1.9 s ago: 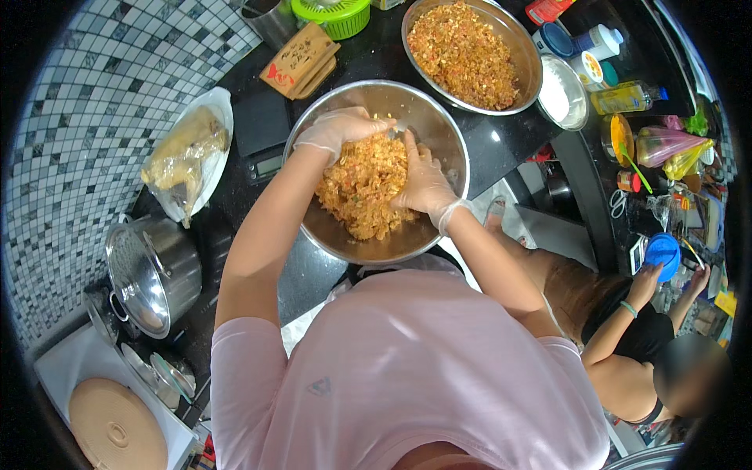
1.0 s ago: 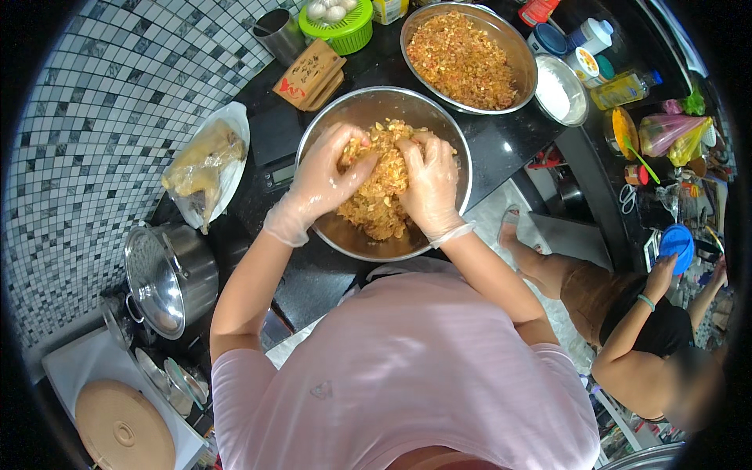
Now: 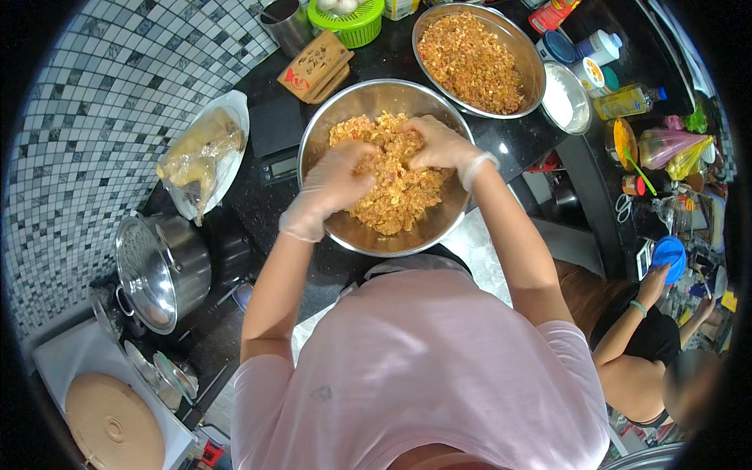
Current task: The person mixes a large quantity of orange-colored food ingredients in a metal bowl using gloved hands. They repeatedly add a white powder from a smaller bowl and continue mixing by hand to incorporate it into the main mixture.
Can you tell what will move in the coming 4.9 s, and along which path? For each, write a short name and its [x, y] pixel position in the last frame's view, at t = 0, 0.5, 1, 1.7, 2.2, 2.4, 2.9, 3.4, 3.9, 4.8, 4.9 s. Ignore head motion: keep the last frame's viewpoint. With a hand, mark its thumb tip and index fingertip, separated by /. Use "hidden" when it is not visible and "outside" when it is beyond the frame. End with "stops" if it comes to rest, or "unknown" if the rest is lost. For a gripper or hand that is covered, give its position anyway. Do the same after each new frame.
left hand: [370, 174]/[367, 147] [387, 109]/[383, 126] [397, 129]/[392, 120] [388, 182]/[385, 159] [342, 143]/[341, 150] [359, 120]/[369, 125] [386, 160]/[374, 125] [370, 146]/[355, 121] [372, 148]/[368, 133] [386, 163]/[385, 156] [382, 161]/[386, 156]
right hand: [413, 164]/[403, 128] [397, 166]/[399, 124] [396, 165]/[402, 127] [397, 189]/[389, 160] [404, 121]/[403, 131] [376, 133]/[373, 138] [404, 173]/[388, 121] [410, 164]/[408, 143] [391, 149]/[392, 143] [387, 145]/[387, 158] [388, 148]/[386, 160]

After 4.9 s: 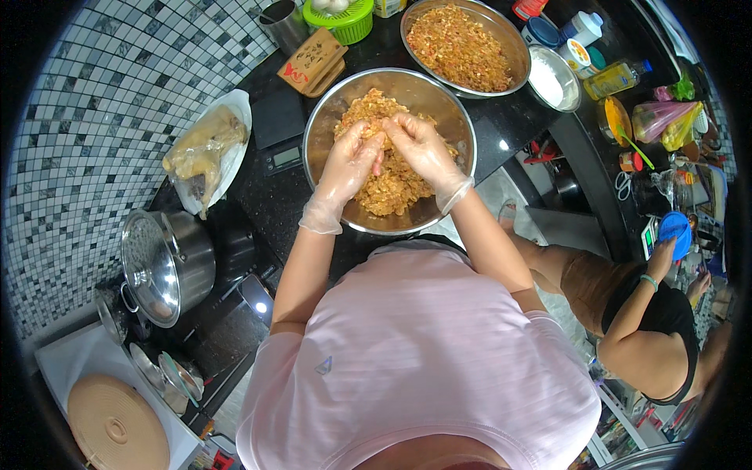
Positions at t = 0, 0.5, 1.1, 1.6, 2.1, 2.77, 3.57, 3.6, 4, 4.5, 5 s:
left hand: [379, 137]/[383, 133] [371, 157]/[368, 147] [387, 146]/[382, 143] [361, 148]/[364, 147] [388, 152]/[384, 152] [373, 182]/[357, 178] [372, 188]/[359, 140] [371, 183]/[360, 140] [372, 176]/[359, 141] [364, 135]/[341, 118] [394, 92]/[394, 96]
right hand: [384, 125]/[384, 137] [399, 131]/[393, 147] [394, 145]/[387, 147] [410, 147]/[411, 148] [404, 150]/[404, 156] [404, 169]/[409, 133] [420, 196]/[425, 130] [419, 193]/[426, 131] [389, 174]/[394, 145] [416, 144]/[432, 118] [392, 113]/[407, 106]

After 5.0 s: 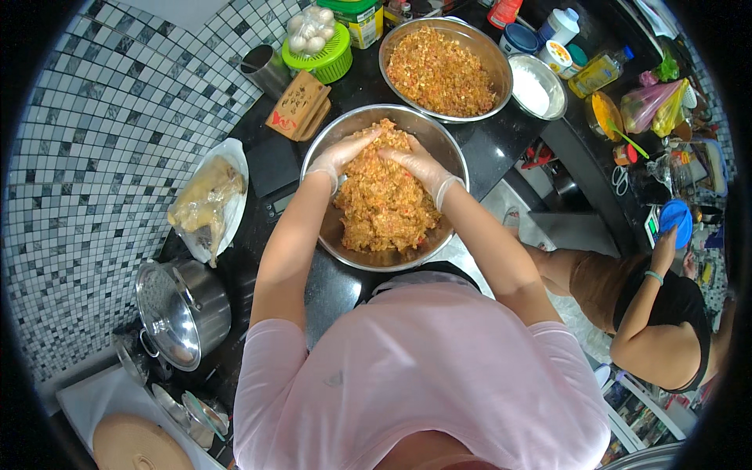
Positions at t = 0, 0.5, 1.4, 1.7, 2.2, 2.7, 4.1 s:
sticky orange food mixture: [385, 190] [384, 207] [382, 198] [381, 196] [382, 192] [379, 194] [381, 179]
left hand: [380, 128]/[381, 130] [377, 223]/[382, 198] [368, 208]/[364, 203] [364, 185]/[360, 183] [383, 173]/[373, 151] [372, 174]/[363, 154] [383, 238]/[380, 234]
right hand: [381, 151]/[395, 138] [403, 230]/[389, 180] [385, 201]/[385, 192] [373, 186]/[369, 172] [385, 174]/[387, 152] [383, 153]/[382, 141] [397, 237]/[404, 223]

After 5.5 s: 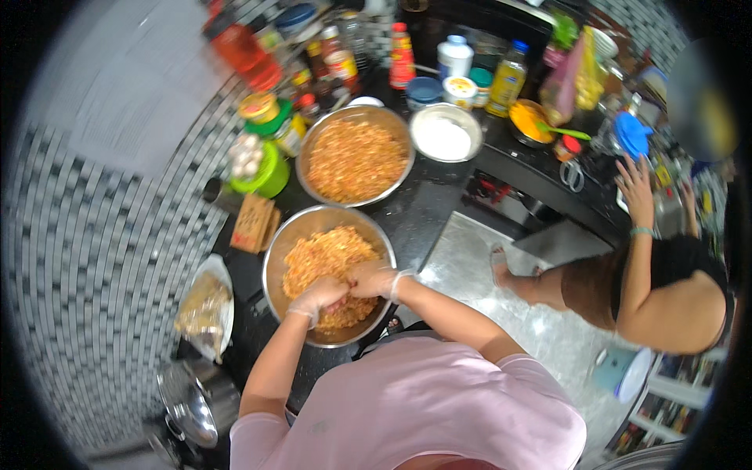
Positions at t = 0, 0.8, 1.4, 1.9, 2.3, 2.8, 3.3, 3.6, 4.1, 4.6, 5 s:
left hand: [347, 288]/[344, 301] [326, 289]/[323, 304] [342, 314]/[334, 327] [341, 295]/[335, 312] [348, 251]/[345, 269] [295, 283]/[302, 296] [321, 253]/[324, 258] [317, 271]/[325, 277] [327, 300]/[334, 308] [301, 262]/[305, 264] [333, 299]/[335, 305]
right hand: [354, 292]/[356, 288] [352, 293]/[355, 289] [355, 290]/[356, 286] [359, 291]/[362, 286] [360, 297]/[363, 291] [334, 317]/[341, 313] [353, 321]/[360, 316] [318, 271]/[325, 277] [302, 247]/[311, 256] [302, 267]/[314, 273] [286, 269]/[293, 278]

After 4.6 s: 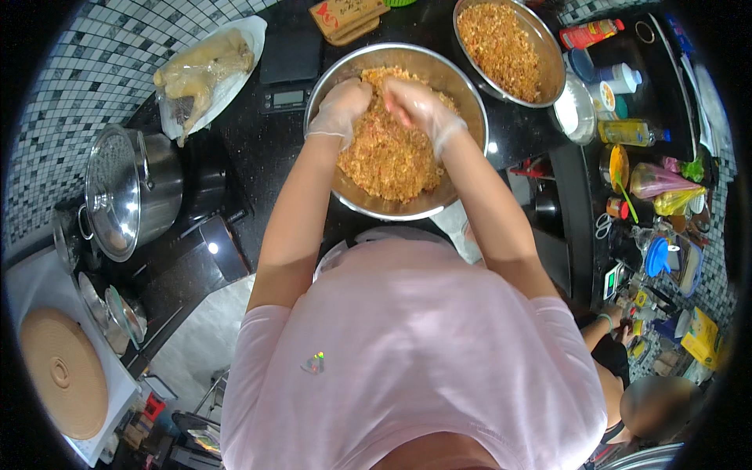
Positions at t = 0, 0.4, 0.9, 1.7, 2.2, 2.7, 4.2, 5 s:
sticky orange food mixture: [394, 135] [394, 128] [396, 124] [395, 122] [391, 125] [392, 115] [400, 128] [401, 125]
left hand: [364, 85]/[360, 89] [378, 145]/[370, 152] [375, 160]/[366, 166] [350, 120]/[354, 127] [356, 127]/[353, 127] [410, 179]/[392, 186] [380, 106]/[357, 84] [391, 88]/[387, 62]
right hand: [382, 91]/[389, 107] [351, 80]/[350, 94] [362, 104]/[366, 118] [355, 174]/[369, 187] [392, 164]/[407, 182] [401, 156]/[410, 171] [433, 121]/[432, 118] [429, 109]/[456, 86]

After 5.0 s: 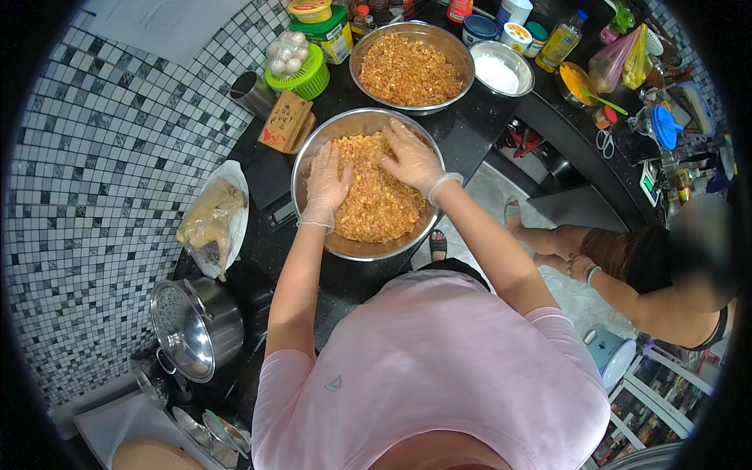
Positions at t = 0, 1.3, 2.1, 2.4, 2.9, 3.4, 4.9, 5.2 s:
large steel mixing bowl: [369, 184] [369, 184] [339, 239] [302, 254] [288, 260] stops
sticky orange food mixture: [370, 188] [359, 199] [343, 239] [307, 255] [297, 257] stops
steel bowl of chopped orange-brown filling: [412, 67] [412, 67] [412, 67] [412, 67] [407, 74] [425, 120] [418, 140] [418, 140]
left hand: [348, 164]/[334, 146] [285, 194]/[316, 180] [276, 242]/[289, 236] [230, 240]/[245, 236] [266, 184]/[270, 180] [377, 126]/[376, 124] [375, 137]/[370, 128] [384, 128]/[368, 118]
right hand: [381, 162]/[392, 129] [436, 129]/[379, 141] [406, 221]/[420, 231] [364, 232]/[376, 244] [446, 99]/[444, 107] [457, 162]/[456, 178] [513, 90]/[511, 95] [536, 71]/[532, 70]

